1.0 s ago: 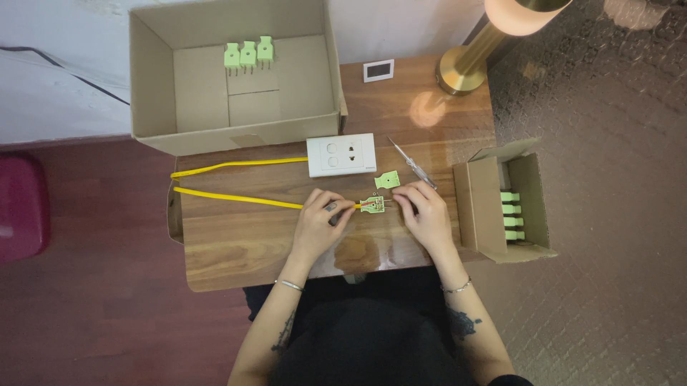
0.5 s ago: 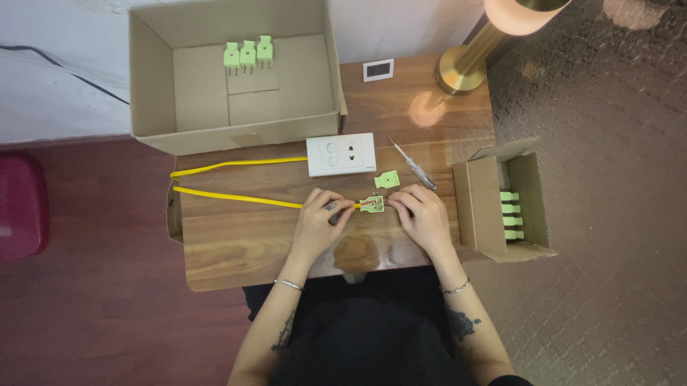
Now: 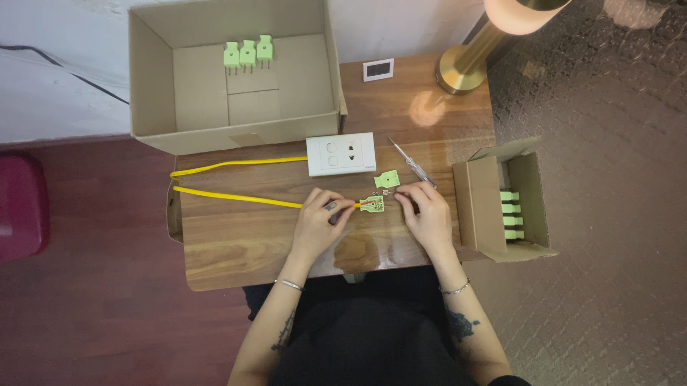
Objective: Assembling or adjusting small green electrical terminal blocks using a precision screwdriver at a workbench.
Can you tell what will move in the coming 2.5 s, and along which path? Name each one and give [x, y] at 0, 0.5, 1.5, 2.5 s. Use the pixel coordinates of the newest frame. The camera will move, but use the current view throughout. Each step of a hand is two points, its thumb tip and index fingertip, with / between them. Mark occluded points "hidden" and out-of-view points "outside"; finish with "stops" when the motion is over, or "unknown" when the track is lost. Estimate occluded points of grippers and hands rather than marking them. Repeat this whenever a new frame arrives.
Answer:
left hand: [351, 209]/[352, 206] [350, 209]/[351, 206] [350, 210]/[351, 207] [337, 182]/[338, 185]
right hand: [398, 195]/[397, 193] [390, 209]/[389, 205] [389, 208]/[389, 198] [383, 213]/[383, 198]

